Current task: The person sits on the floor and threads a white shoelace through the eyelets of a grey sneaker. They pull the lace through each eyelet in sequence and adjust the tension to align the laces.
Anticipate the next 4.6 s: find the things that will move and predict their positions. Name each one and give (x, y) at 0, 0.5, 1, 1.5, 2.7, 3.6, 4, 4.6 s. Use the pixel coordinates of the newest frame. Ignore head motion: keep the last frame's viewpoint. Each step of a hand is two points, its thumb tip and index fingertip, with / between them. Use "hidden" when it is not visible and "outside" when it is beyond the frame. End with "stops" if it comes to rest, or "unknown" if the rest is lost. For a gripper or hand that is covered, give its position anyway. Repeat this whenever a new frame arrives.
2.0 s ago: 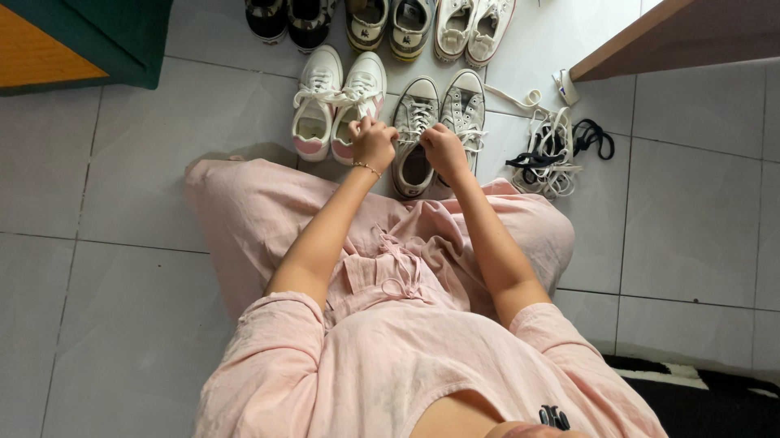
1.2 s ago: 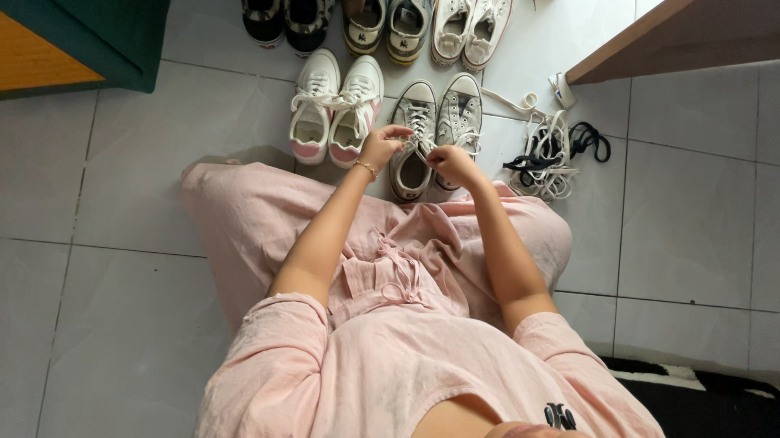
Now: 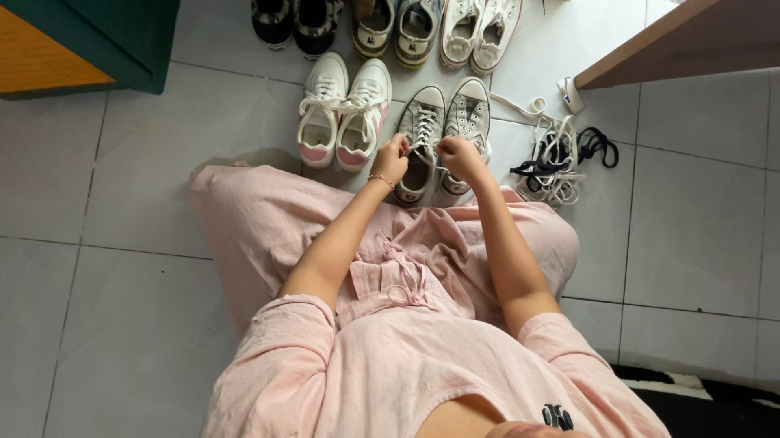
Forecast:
white shoelace: (424, 141) (457, 142) (476, 126) (495, 117) (438, 107) (425, 134) (423, 133) (425, 127)
left hand: (402, 156)/(405, 148) (454, 149)/(455, 137) (449, 121)/(445, 124) (475, 126)/(485, 104) (428, 47)/(429, 39) (418, 154)/(420, 151) (419, 154)/(417, 152) (421, 144)/(416, 142)
right hand: (435, 150)/(438, 149) (461, 142)/(465, 140) (513, 131)/(519, 130) (518, 121)/(524, 120) (457, 143)/(461, 140) (435, 139)/(439, 138) (426, 146)/(431, 141) (429, 155)/(440, 139)

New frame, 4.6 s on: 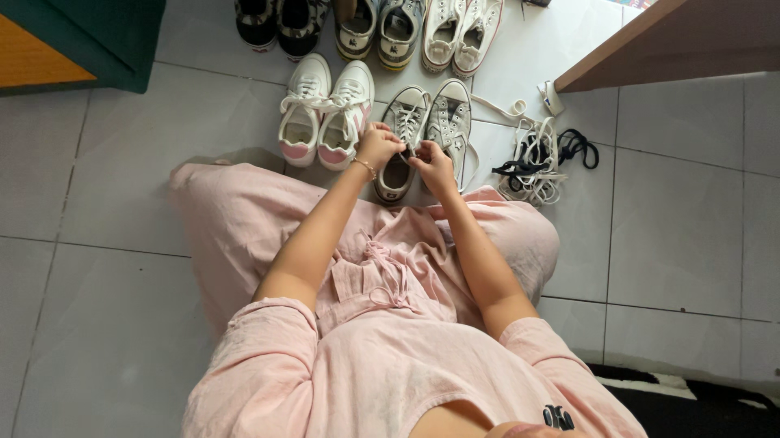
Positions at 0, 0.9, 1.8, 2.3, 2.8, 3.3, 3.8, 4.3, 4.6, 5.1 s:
left hand: (403, 149)/(399, 146) (405, 103)/(410, 106) (399, 154)/(404, 139) (390, 156)/(399, 143) (403, 151)/(407, 144) (398, 148)/(400, 144) (401, 153)/(399, 154) (402, 159)/(401, 163) (403, 168)/(401, 170) (398, 179)/(397, 176)

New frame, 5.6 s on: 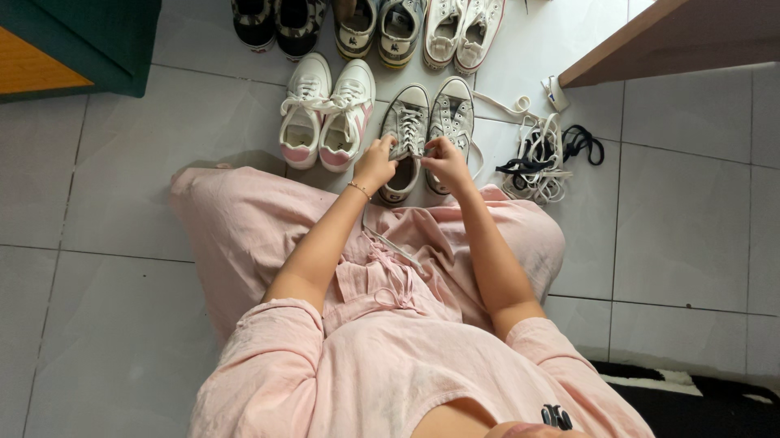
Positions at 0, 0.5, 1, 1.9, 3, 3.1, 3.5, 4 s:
left hand: (396, 164)/(393, 145) (394, 162)/(400, 160) (397, 160)/(399, 145) (393, 153)/(396, 144) (400, 153)/(401, 149) (400, 151)/(404, 146) (395, 154)/(402, 139) (397, 156)/(405, 140)
right hand: (421, 163)/(425, 152) (415, 158)/(422, 150) (420, 159)/(424, 148) (420, 162)/(417, 154) (411, 163)/(423, 163) (411, 164)/(422, 156) (407, 152)/(405, 139) (413, 151)/(409, 142)

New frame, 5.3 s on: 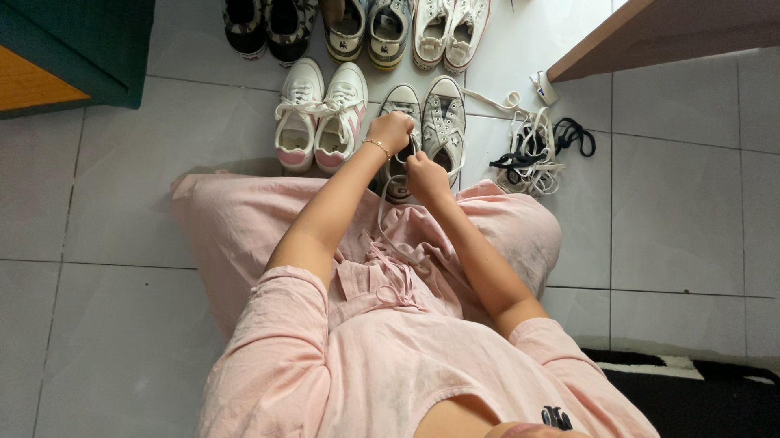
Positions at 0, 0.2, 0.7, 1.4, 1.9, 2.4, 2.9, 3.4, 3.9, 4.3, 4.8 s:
white shoelace: (408, 148) (408, 153) (411, 146) (426, 102) (433, 86) (432, 96) (459, 78) (434, 81) (428, 78) (428, 79) (420, 72)
left hand: (403, 132)/(408, 134) (401, 130)/(407, 131) (404, 136)/(415, 135) (438, 81)/(444, 84) (442, 65)/(438, 70) (437, 70)/(439, 72) (453, 90)/(453, 73) (448, 9)/(463, 22) outside/(479, 27) (467, 1)/(493, 36) outside
right hand: (406, 169)/(410, 169) (403, 187)/(406, 186) (414, 168)/(415, 166) (447, 80)/(442, 72) (462, 49)/(455, 36) (417, 119)/(416, 116) (468, 49)/(458, 48) (509, 3)/(491, 7) outside/(466, 10) outside/(465, 13) (442, 48)/(444, 37)

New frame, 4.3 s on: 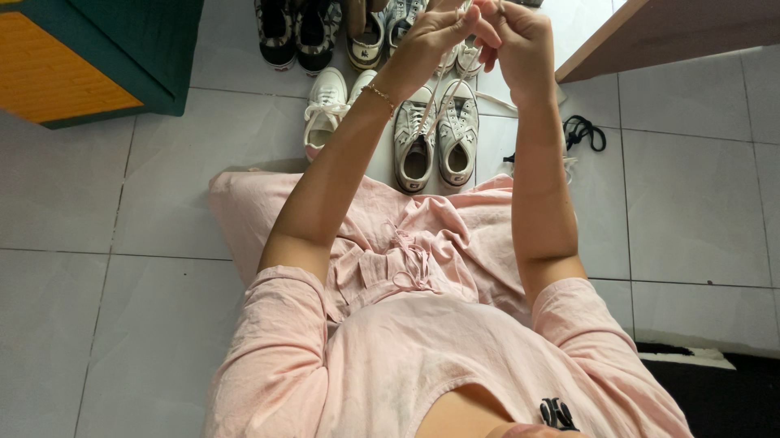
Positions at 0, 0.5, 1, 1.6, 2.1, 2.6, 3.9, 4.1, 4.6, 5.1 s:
white shoelace: (439, 83) (432, 77) (430, 75) (440, 79) (432, 80) (426, 82) (422, 114) (420, 130) (415, 129) (415, 137)
left hand: (474, 10)/(499, 42) outside/(464, 10) outside/(464, 5) (459, 15)/(494, 46) outside/(479, 32) outside/(468, 17) (307, 59)/(314, 58) (315, 93)/(298, 77) (405, 139)/(406, 131) (397, 138)/(391, 140)
right hand: (489, 4)/(474, 21) (453, 54)/(454, 44) (470, 46)/(471, 13) (481, 29)/(479, 0) (458, 56)/(470, 44) (432, 76)/(428, 69) (525, 118)/(524, 123) (520, 140)/(526, 134) (418, 142)/(421, 131) (443, 141)/(446, 139)

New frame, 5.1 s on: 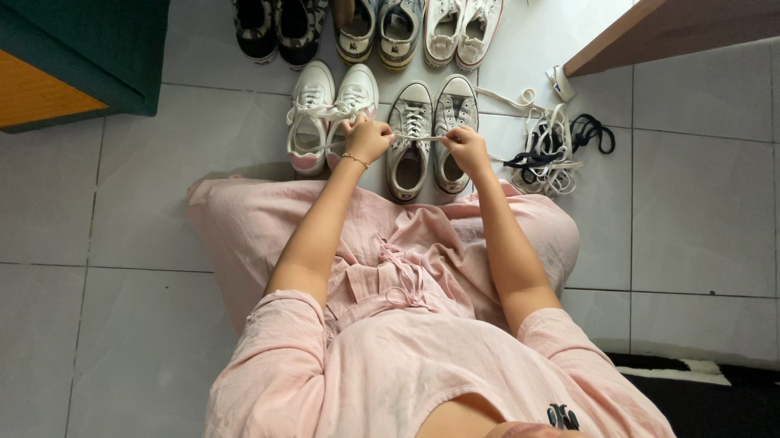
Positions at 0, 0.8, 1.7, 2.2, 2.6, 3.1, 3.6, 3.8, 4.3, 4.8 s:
left hand: (395, 137)/(390, 139) (383, 142)/(379, 143) (401, 136)/(396, 136) (390, 144)/(389, 143) (392, 143)/(389, 141) (403, 141)/(402, 141) (391, 141)/(393, 142) (392, 142)/(392, 143) (402, 136)/(401, 136) (412, 167)/(409, 165)
right hand: (443, 139)/(447, 138) (454, 146)/(456, 144) (423, 151)/(429, 151) (445, 145)/(451, 146) (445, 146)/(454, 146) (416, 169)/(428, 150) (432, 138)/(436, 140) (427, 132)/(434, 135) (433, 137)/(438, 140) (430, 173)/(432, 170)

